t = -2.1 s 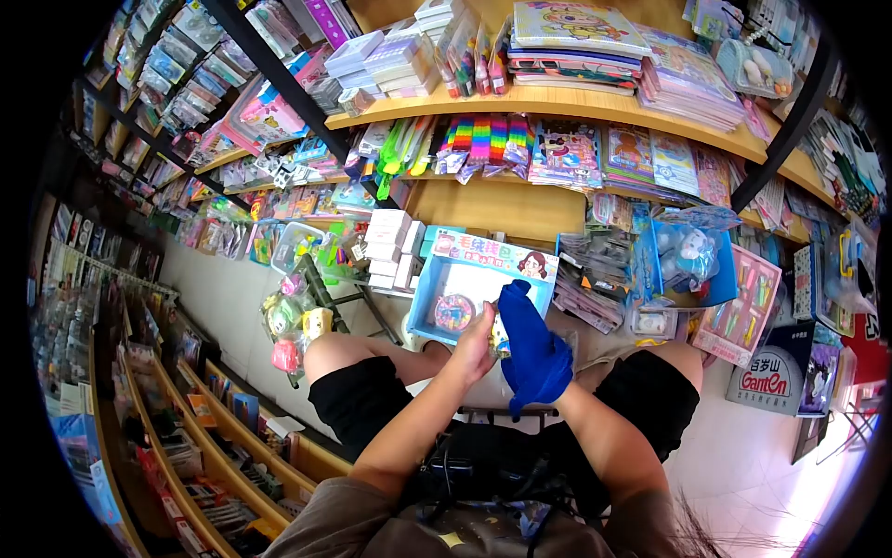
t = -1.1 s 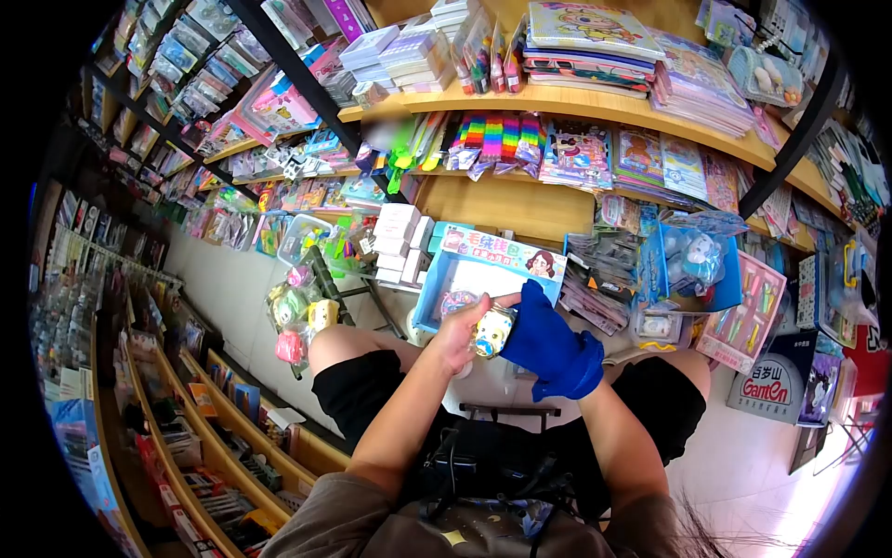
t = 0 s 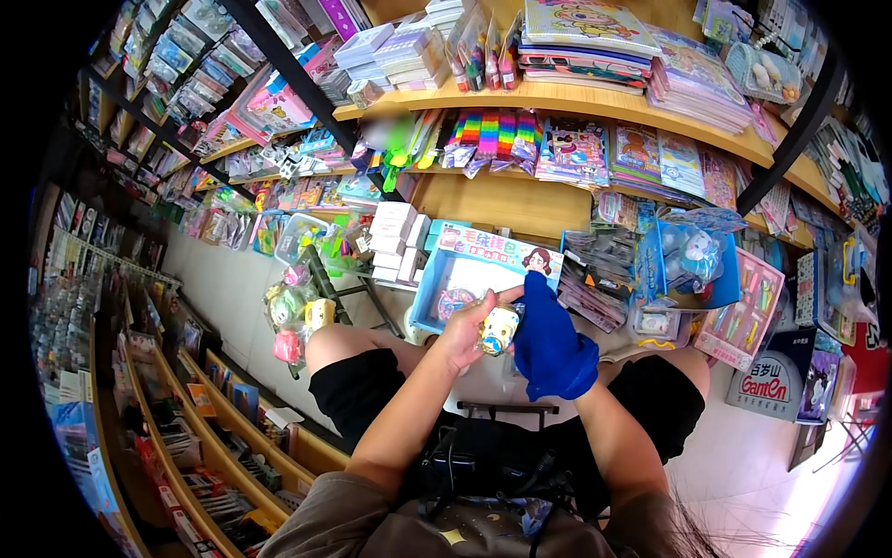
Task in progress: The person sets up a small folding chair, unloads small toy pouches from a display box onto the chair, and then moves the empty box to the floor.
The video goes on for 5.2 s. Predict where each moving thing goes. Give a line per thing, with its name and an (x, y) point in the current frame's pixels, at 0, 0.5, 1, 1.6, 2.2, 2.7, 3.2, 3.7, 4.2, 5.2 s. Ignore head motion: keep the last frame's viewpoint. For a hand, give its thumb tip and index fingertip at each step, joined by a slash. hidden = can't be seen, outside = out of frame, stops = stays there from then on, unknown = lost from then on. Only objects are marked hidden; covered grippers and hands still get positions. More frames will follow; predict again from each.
blue cleaning cloth: (552, 343) (549, 344) (528, 347) (546, 348) (558, 342) (531, 347) (550, 343) (533, 343) (547, 341) (596, 329)
small yellow cartoon pouch: (499, 329) (493, 330) (496, 324) (500, 316) (501, 312) (485, 334) (253, 274) (282, 280) (279, 280) hidden
left hand: (488, 287)/(515, 301) (479, 290)/(511, 299) (479, 284)/(514, 275) (455, 282)/(512, 272) (514, 314)/(518, 287) (493, 345)/(493, 317) (264, 282)/(255, 268) (281, 286)/(284, 270) (280, 267)/(272, 253) (519, 323)/(518, 316)
right hand: (512, 340)/(510, 296) (504, 341)/(502, 308) (509, 318)/(510, 300) (530, 288)/(504, 304) (542, 301)/(535, 292) (500, 338)/(498, 309) (522, 338)/(529, 296) (514, 335)/(527, 298) (528, 336)/(532, 303) (567, 329)/(571, 297)

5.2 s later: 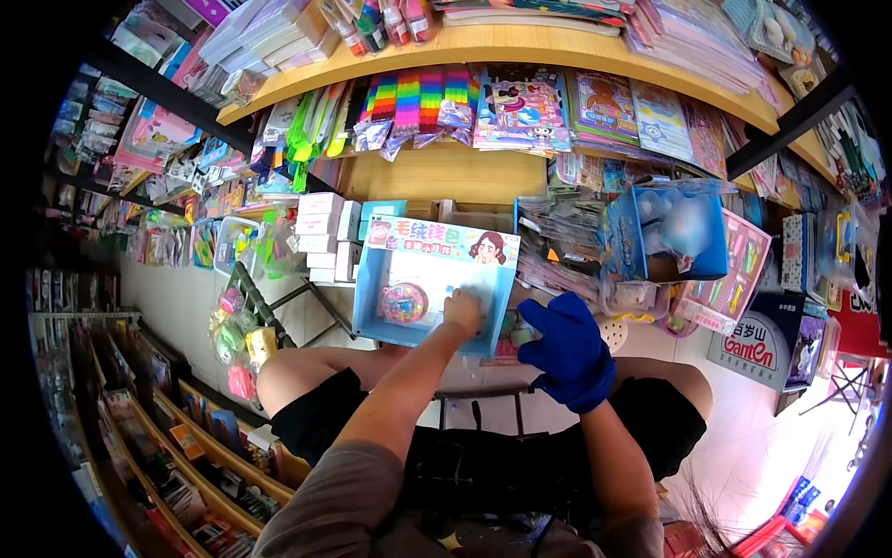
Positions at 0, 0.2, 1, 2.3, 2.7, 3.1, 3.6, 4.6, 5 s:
blue cleaning cloth: (567, 350) (567, 352) (502, 380) (547, 353) (515, 393) (516, 386) (521, 394) (527, 396) (543, 357)
small yellow cartoon pouch: (471, 309) (471, 306) hidden (486, 340) (465, 332) (445, 324) (456, 327) (481, 334) (497, 330)
left hand: (476, 316)/(475, 307) (466, 301)/(464, 294) (469, 349)/(469, 357) (453, 345)/(457, 344) (448, 340)/(459, 331) (441, 327)/(458, 313) (434, 332)/(465, 325) (499, 360)/(472, 338) (489, 362)/(475, 329)
right hand: (532, 349)/(533, 313) (530, 350)/(535, 313) (469, 346)/(464, 326) (521, 307)/(511, 305) (492, 363)/(486, 324) (513, 363)/(472, 340) (477, 375)/(472, 350) (512, 353)/(514, 325) (525, 309)/(520, 290)

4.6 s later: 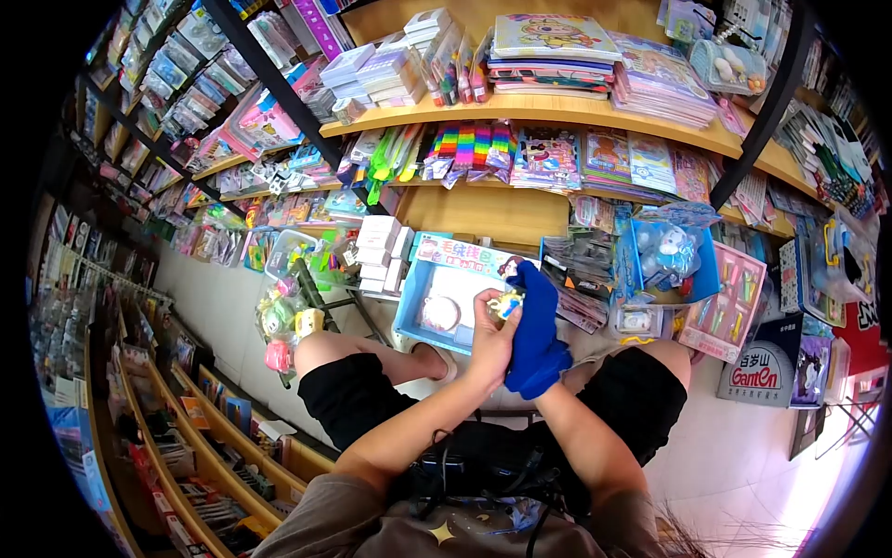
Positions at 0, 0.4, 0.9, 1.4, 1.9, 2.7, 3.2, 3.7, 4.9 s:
blue cleaning cloth: (535, 335) (552, 330) (565, 322) (573, 316) (565, 326) (549, 340) stops
small yellow cartoon pouch: (505, 304) (518, 303) (514, 306) (524, 312) (505, 313) (490, 308) stops
left hand: (516, 307)/(498, 291) (508, 304)/(500, 287) (516, 317)/(503, 293) (521, 322)/(512, 294) (517, 328)/(500, 299) (493, 324)/(479, 292) (502, 326)/(490, 294) (499, 319)/(487, 291) (500, 315)/(494, 297)
right hand: (525, 296)/(527, 277) (538, 287)/(535, 275) (540, 292)/(547, 270) (558, 282)/(563, 266) (532, 293)/(537, 292) (525, 296)/(508, 299) (524, 296)/(513, 308) (514, 315)/(515, 310) (528, 307)/(527, 294)

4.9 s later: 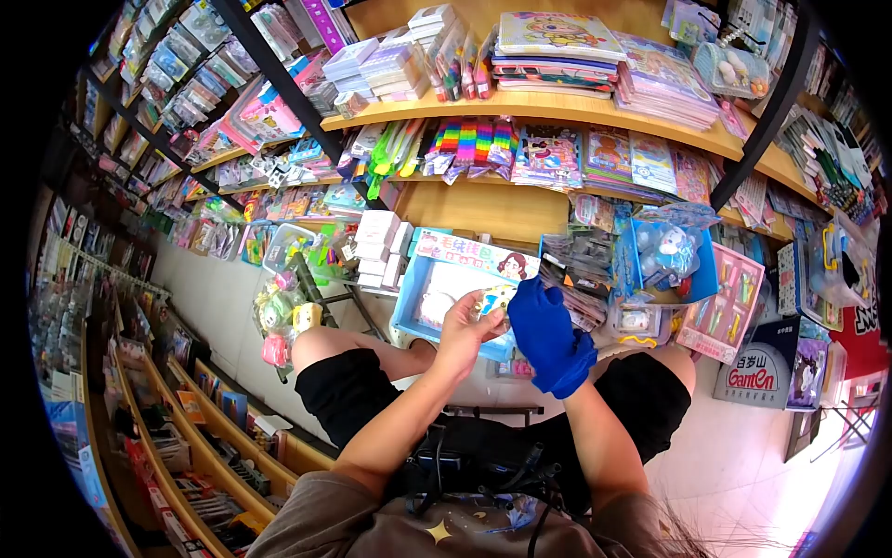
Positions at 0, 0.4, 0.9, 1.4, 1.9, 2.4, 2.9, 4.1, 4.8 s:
blue cleaning cloth: (549, 336) (560, 337) (560, 337) (540, 340) (576, 322) (539, 336) (555, 334) (534, 342) (530, 340)
small yellow cartoon pouch: (496, 303) (496, 297) (489, 297) (488, 291) (496, 303) (507, 328) hidden (458, 298) (498, 320)
left hand: (501, 311)/(495, 293) (490, 304)/(485, 287) (480, 299)/(481, 285) (476, 299)/(480, 286) (503, 324)/(484, 296) (523, 338)/(522, 305) (519, 350)/(525, 331) (443, 291)/(467, 285) (512, 312)/(509, 294)
right hand: (529, 303)/(528, 291) (536, 288)/(528, 293) (548, 291)/(533, 292) (517, 301)/(519, 282) (559, 289)/(558, 281) (515, 311)/(512, 296) (518, 313)/(517, 308) (507, 311)/(518, 283) (505, 308)/(503, 292)

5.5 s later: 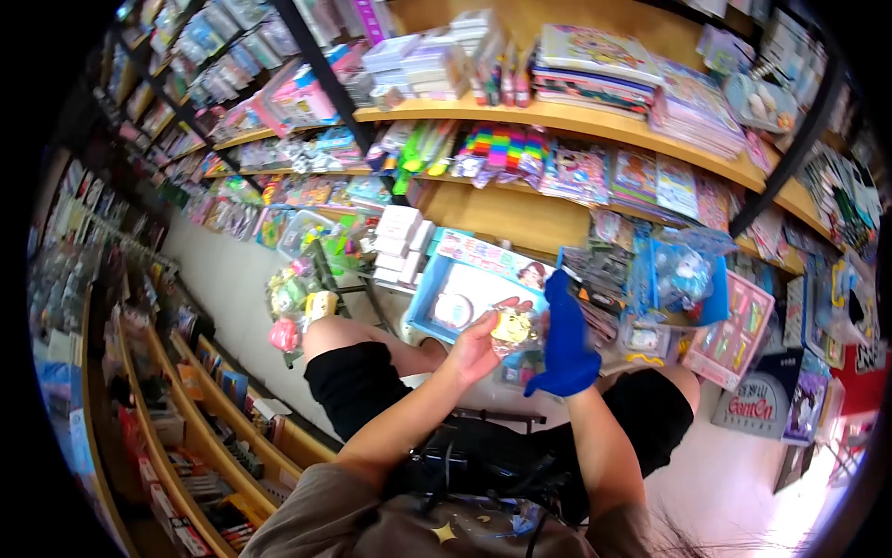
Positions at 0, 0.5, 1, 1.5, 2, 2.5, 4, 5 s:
blue cleaning cloth: (566, 342) (561, 349) (566, 359) (553, 351) (553, 341) (566, 337) (537, 351) (567, 334)
small yellow cartoon pouch: (511, 328) (307, 268) (268, 279) hidden hidden hidden hidden hidden
round pink cartoon pouch: (453, 311) (453, 311) (453, 311) (453, 311) (444, 305) hidden (519, 313) (537, 306)
left hand: (491, 308)/(516, 299) (295, 261)/(301, 249) (265, 267)/(259, 272) (269, 259)/(267, 260) (456, 318)/(460, 295) (468, 318)/(459, 293) (520, 316)/(516, 280) (542, 344)/(504, 286)
right hand: (568, 286)/(552, 296) (555, 301)/(547, 319) (545, 330)/(559, 321) (540, 313)/(542, 323) (530, 332)/(538, 320) (545, 339)/(542, 310) (520, 308)/(528, 283) (545, 291)/(545, 265)

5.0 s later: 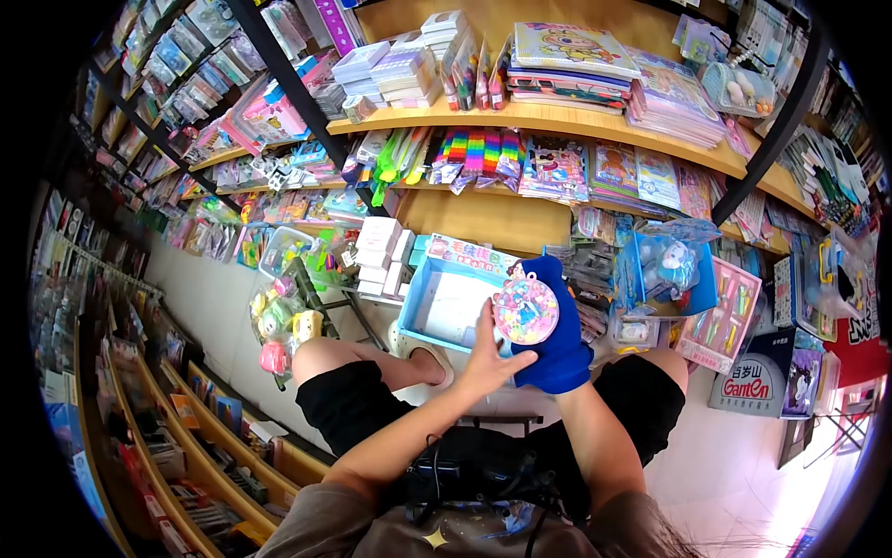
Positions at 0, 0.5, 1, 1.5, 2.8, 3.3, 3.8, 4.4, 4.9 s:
blue cleaning cloth: (559, 339) (567, 342) (560, 357) (547, 349) (544, 335) (526, 341) (561, 334) (523, 362) (519, 366)
round pink cartoon pouch: (525, 311) (527, 325) (526, 339) (500, 318) (505, 310) (501, 323) (497, 338) hidden hidden
left hand: (534, 351)/(491, 295) (530, 363)/(499, 288) (524, 374)/(504, 299) (499, 339)/(485, 300) (514, 319)/(506, 312) (483, 300)/(516, 303) (461, 307)/(503, 304) (502, 332)/(525, 337) (486, 320)/(514, 320)
right hand: (533, 298)/(532, 272) (550, 294)/(535, 274) (531, 321)/(523, 292) (535, 303)/(521, 292) (523, 311)/(529, 287) (504, 319)/(503, 298) (547, 302)/(547, 296) (507, 328)/(502, 314) (501, 339)/(504, 322)

